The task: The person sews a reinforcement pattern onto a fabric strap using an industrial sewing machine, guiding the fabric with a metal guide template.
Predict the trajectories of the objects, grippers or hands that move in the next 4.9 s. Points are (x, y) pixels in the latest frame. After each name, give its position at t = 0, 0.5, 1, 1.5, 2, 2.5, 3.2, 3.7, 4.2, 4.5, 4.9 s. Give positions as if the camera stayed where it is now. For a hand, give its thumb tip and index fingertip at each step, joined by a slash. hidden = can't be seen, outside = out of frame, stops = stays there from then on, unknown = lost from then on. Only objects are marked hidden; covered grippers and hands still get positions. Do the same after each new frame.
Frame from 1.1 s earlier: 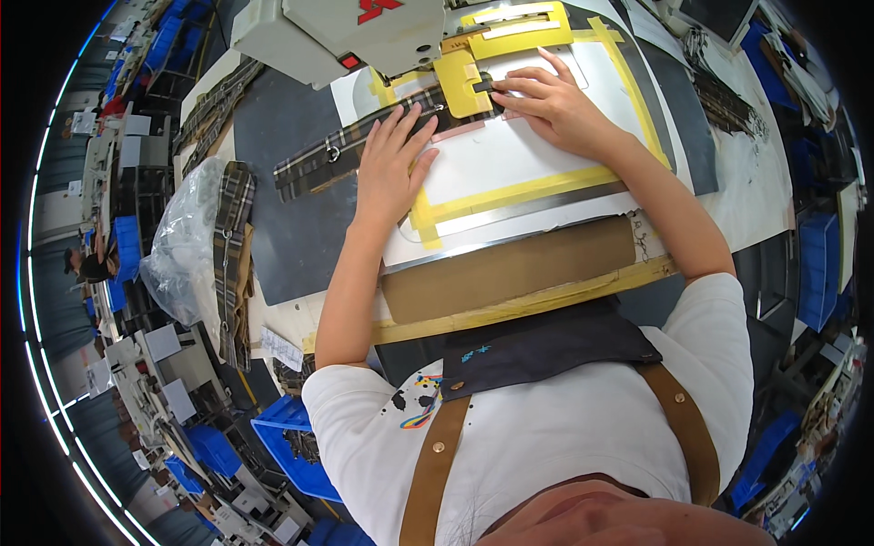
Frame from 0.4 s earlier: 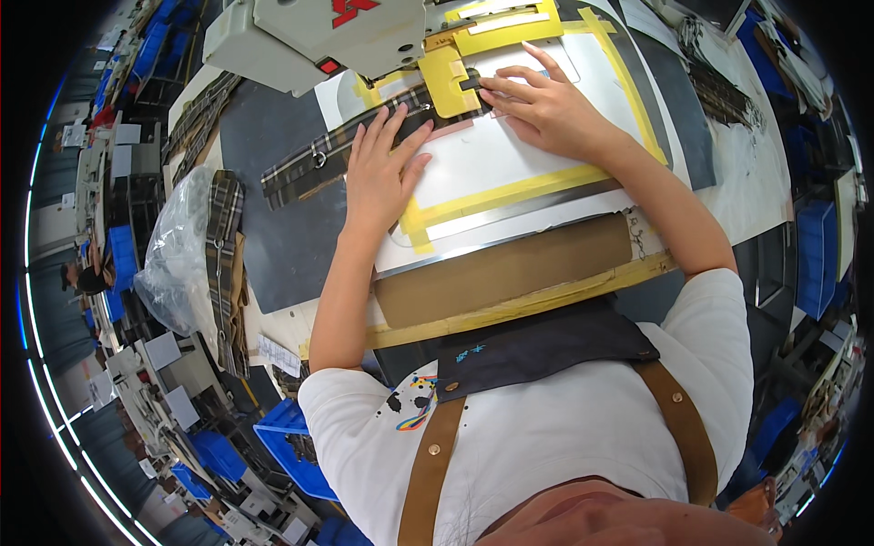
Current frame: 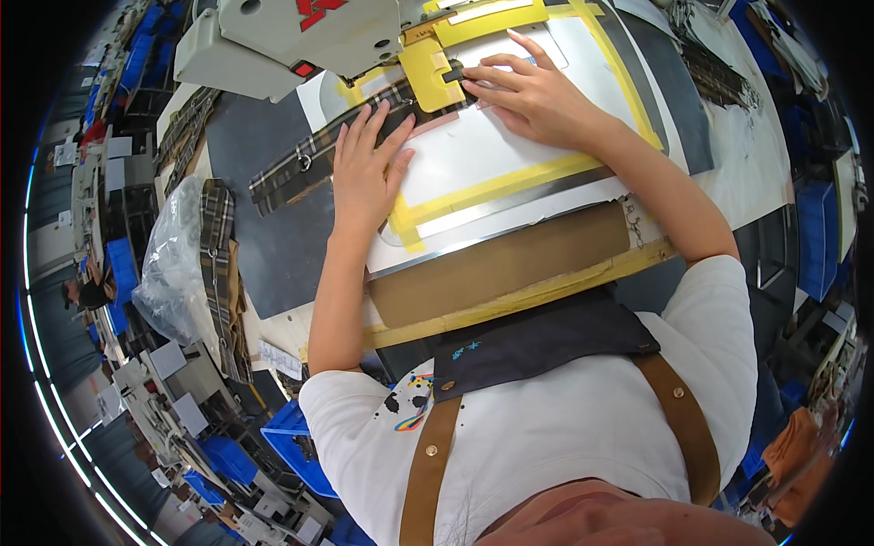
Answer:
left hand: (413, 151)/(413, 118) (418, 157)/(413, 122) (417, 156)/(410, 127) (416, 148)/(410, 124) (418, 147)/(418, 121) (401, 140)/(410, 117) (401, 139)/(411, 117) (402, 141)/(412, 118) (404, 142)/(414, 118) (405, 142)/(416, 117) (399, 137)/(404, 119)
right hand: (492, 103)/(473, 87) (491, 105)/(477, 91) (489, 110)/(473, 93) (490, 111)/(479, 93) (501, 98)/(477, 89) (518, 79)/(479, 77) (496, 101)/(477, 91) (491, 104)/(477, 92) (491, 105)/(477, 92) (497, 98)/(479, 93) (495, 98)/(477, 90)

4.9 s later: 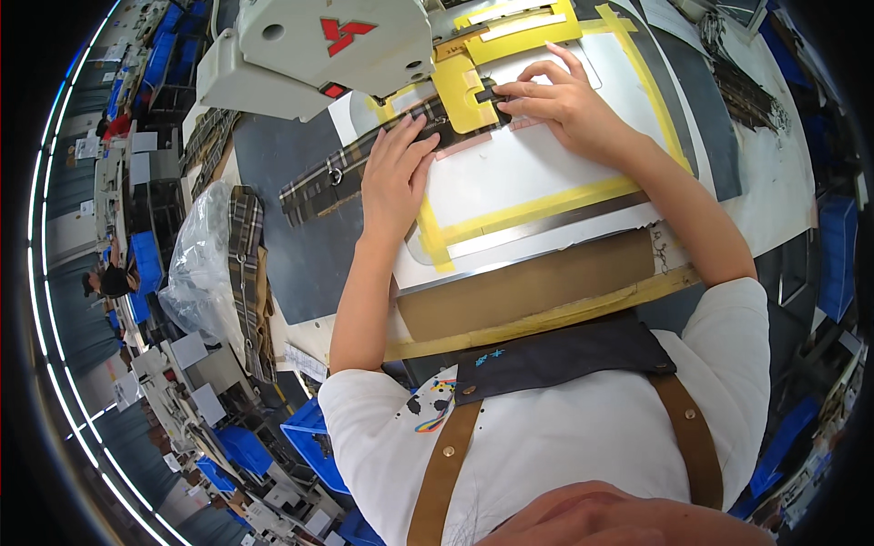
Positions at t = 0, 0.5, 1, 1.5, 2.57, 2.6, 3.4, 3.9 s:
right hand: (526, 117)/(509, 108) (525, 119)/(509, 106) (525, 116)/(509, 106) (525, 115)/(509, 108) (525, 122)/(497, 108) (526, 123)/(497, 110) (537, 108)/(494, 101) (591, 114)/(561, 96)

